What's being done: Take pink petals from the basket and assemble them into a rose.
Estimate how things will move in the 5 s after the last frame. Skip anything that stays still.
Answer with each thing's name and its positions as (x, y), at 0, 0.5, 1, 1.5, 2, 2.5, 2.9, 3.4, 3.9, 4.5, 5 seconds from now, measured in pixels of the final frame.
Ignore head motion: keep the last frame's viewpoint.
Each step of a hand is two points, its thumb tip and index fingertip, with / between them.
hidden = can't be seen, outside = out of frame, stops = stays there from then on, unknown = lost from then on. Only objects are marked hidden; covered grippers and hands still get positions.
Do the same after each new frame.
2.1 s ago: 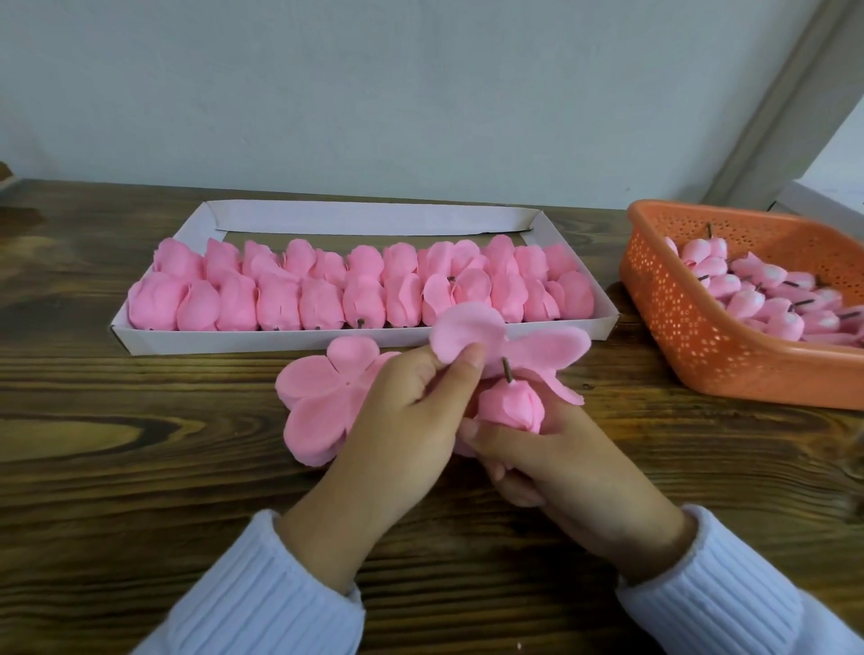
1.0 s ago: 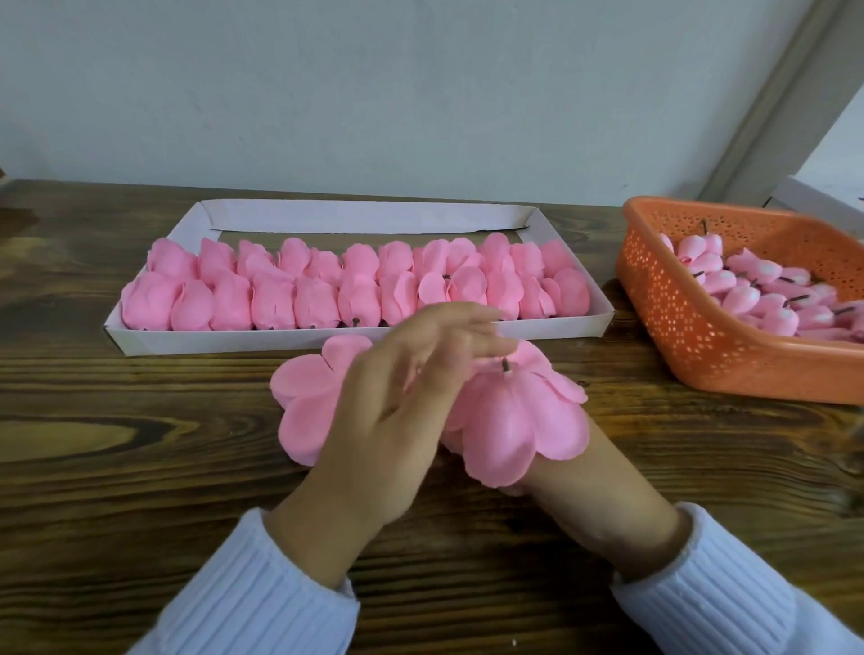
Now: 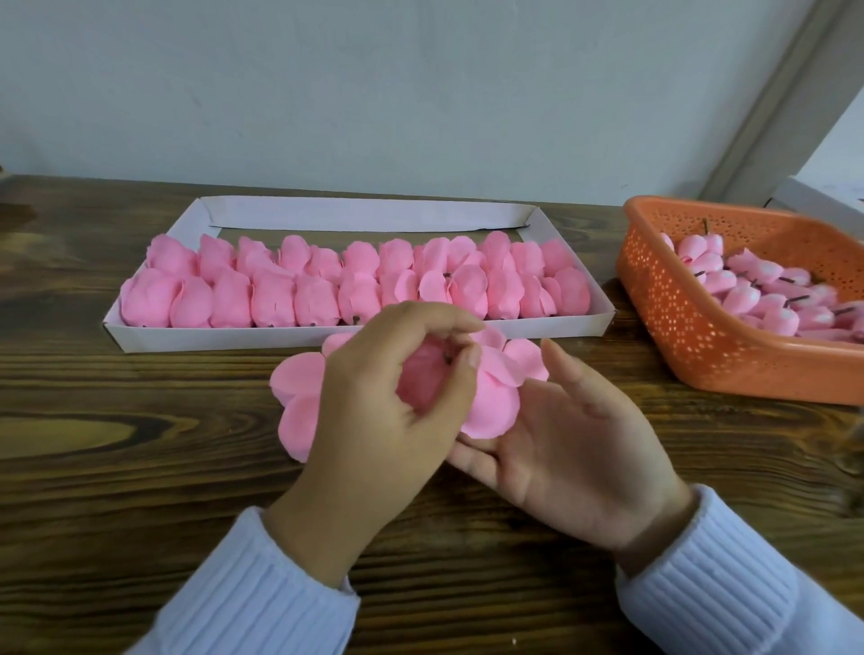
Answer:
pink artificial rose: (456, 382) (471, 397) (470, 398) (487, 413) (485, 424) (497, 404) (489, 413) (513, 377) (487, 399) (494, 392) (492, 400)
left hand: (470, 339)/(481, 317) (522, 390)/(511, 305) (513, 401)/(504, 301) (537, 431)/(520, 293) (532, 427)/(527, 298) (529, 430)/(523, 319) (508, 430)/(521, 311) (556, 454)/(513, 305) (551, 415)/(549, 372) (569, 482)/(564, 334) (559, 424)/(542, 373)
right hand: (511, 337)/(418, 350) (514, 351)/(401, 362) (506, 371)/(495, 357) (494, 385)/(488, 383) (489, 393)/(475, 366) (535, 364)/(519, 368) (482, 390)/(468, 376) (527, 353)/(453, 358) (515, 381)/(442, 371) (480, 401)/(433, 391) (492, 407)/(430, 362)

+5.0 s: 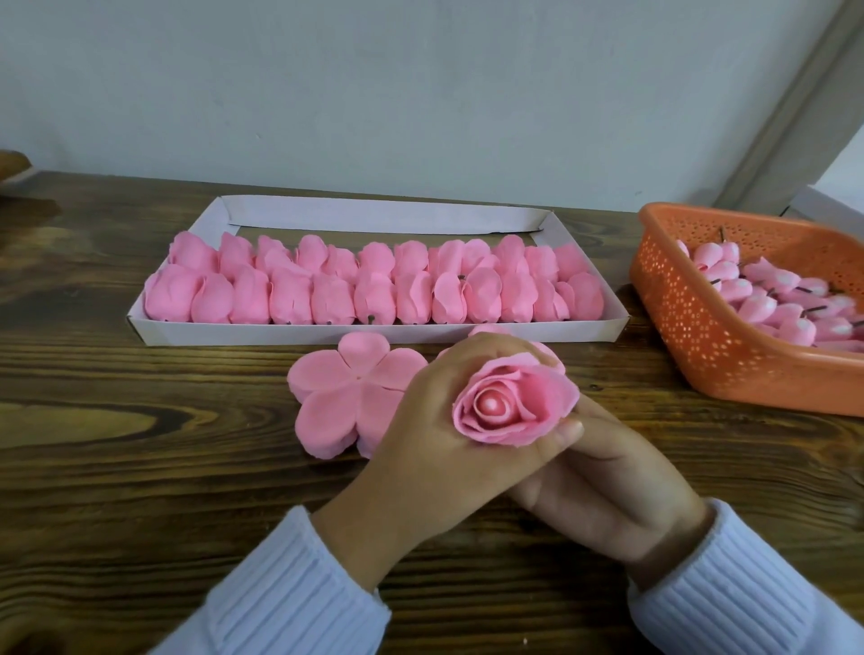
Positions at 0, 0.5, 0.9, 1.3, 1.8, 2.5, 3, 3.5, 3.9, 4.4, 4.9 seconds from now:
pink artificial rose: (512, 401) (517, 404) (456, 356) (482, 375) (499, 389) (511, 386) (513, 389) (512, 388) (524, 402) (504, 397) (491, 392)
left hand: (577, 427)/(561, 376) (598, 461)/(579, 352) (530, 370)/(508, 367) (546, 432)/(525, 361) (529, 449)/(540, 352) (515, 458)/(548, 366) (518, 451)/(562, 387) (564, 378)/(571, 365) (576, 494)/(594, 376) (555, 451)/(543, 382) (573, 421)/(555, 395)
right hand: (513, 407)/(450, 362) (511, 391)/(452, 386) (509, 394)/(483, 387) (532, 393)/(513, 401) (530, 405)/(487, 381) (540, 410)/(496, 382) (546, 404)/(524, 413) (543, 409)/(531, 417) (533, 389)/(533, 378) (525, 388)/(480, 373) (512, 389)/(473, 378)

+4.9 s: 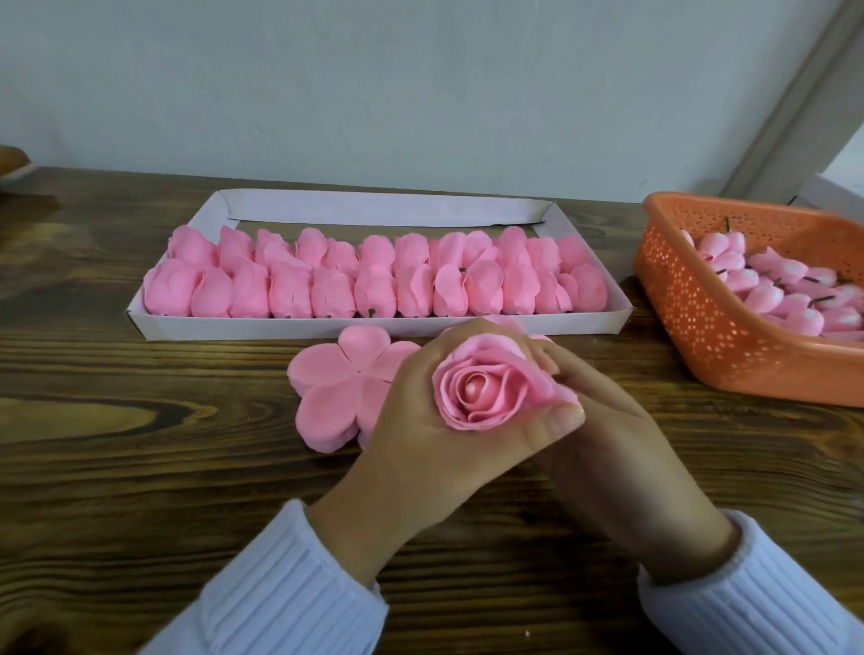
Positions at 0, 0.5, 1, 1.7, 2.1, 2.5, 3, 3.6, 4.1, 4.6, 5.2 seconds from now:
pink artificial rose: (491, 384) (512, 387) (504, 384) (515, 391) (520, 381) (495, 366) (494, 365) (503, 374) (496, 364) stops
left hand: (574, 412)/(556, 385) (589, 430)/(572, 365) (586, 414)/(557, 365) (590, 439)/(555, 321) (602, 459)/(552, 318) (573, 407)/(533, 327) (551, 420)/(518, 335) (558, 440)/(530, 335) (553, 423)/(519, 327) (547, 409)/(521, 329) (538, 421)/(519, 314)
right hand: (513, 380)/(473, 370) (509, 394)/(436, 364) (510, 405)/(441, 363) (502, 414)/(449, 365) (523, 410)/(451, 388) (536, 389)/(445, 374) (525, 377)/(523, 385) (532, 395)/(518, 393) (519, 401)/(513, 396) (532, 417)/(496, 385) (528, 407)/(517, 404)

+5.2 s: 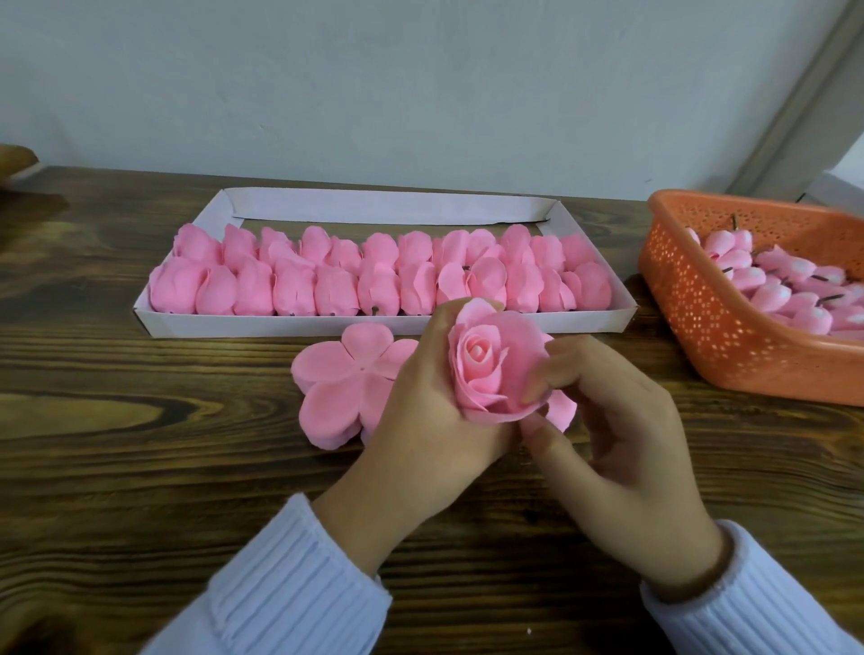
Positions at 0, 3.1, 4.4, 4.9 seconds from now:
pink artificial rose: (497, 362) (501, 371) (511, 397) (503, 376)
left hand: (540, 418)/(520, 311) (502, 358)/(566, 412) (587, 439)/(585, 386) (576, 405)/(556, 384)
right hand: (530, 404)/(519, 401) (543, 421)/(526, 413) (562, 360)/(513, 338) (501, 404)/(476, 441)

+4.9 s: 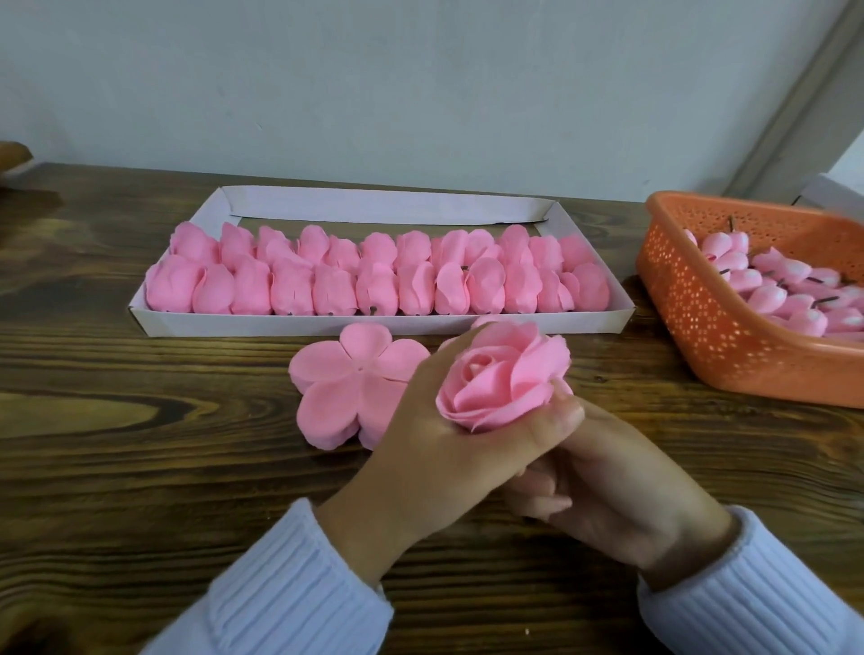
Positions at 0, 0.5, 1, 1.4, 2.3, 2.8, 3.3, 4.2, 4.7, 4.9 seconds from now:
pink artificial rose: (502, 377) (505, 382) (504, 374) (512, 385) (499, 374) (528, 389) (523, 414) (510, 378) (490, 384) (487, 388)
left hand: (576, 406)/(556, 385) (574, 413)/(573, 355) (583, 408)/(564, 348) (596, 440)/(568, 352) (558, 403)/(525, 312) (540, 406)/(557, 341) (551, 408)/(545, 389) (579, 429)/(558, 343) (582, 429)/(531, 396) (583, 438)/(522, 384)
right hand: (500, 405)/(475, 442) (511, 389)/(451, 404) (506, 397)/(444, 360) (509, 397)/(449, 361) (515, 451)/(464, 328) (479, 433)/(464, 356) (504, 393)/(462, 363) (514, 378)/(444, 354) (501, 372)/(457, 361) (496, 399)/(447, 367)

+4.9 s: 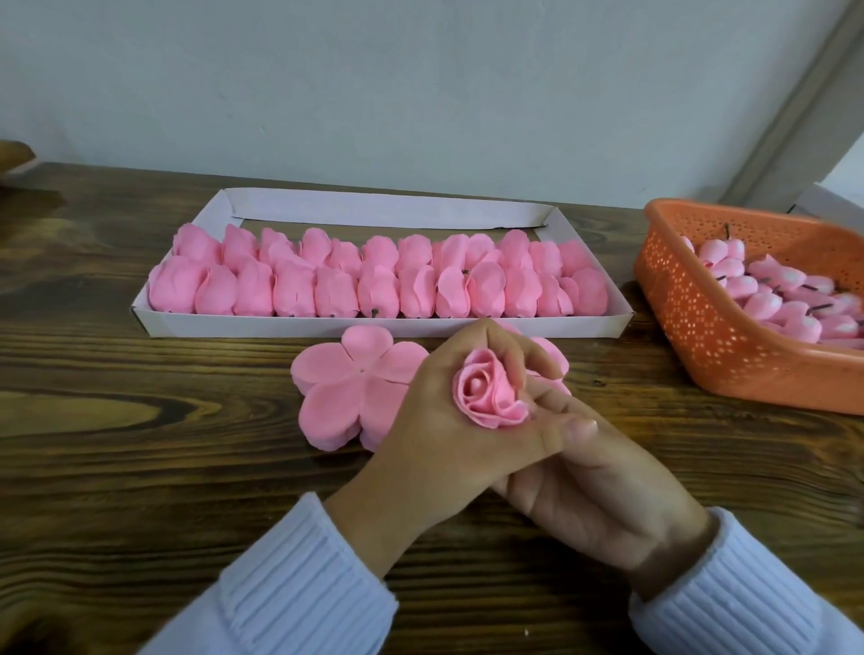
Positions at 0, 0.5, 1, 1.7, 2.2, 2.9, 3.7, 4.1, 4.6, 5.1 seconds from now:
pink artificial rose: (489, 389) (509, 384) (445, 345) (515, 380) (523, 396) (524, 395) (518, 392) (518, 401) (477, 361) (516, 387)
left hand: (583, 439)/(523, 385) (594, 441)/(545, 332) (526, 344)/(503, 339) (562, 426)/(551, 342) (556, 456)/(564, 359) (561, 451)/(559, 360) (581, 433)/(576, 387) (574, 442)/(611, 397) (574, 376)/(533, 363) (589, 444)/(565, 353)
right hand: (498, 400)/(449, 368) (494, 377)/(446, 361) (535, 362)/(513, 356) (521, 390)/(527, 370) (520, 404)/(522, 399) (517, 415)/(504, 417) (560, 368)/(541, 325) (532, 375)/(501, 345) (531, 391)/(523, 425) (561, 382)/(550, 408)

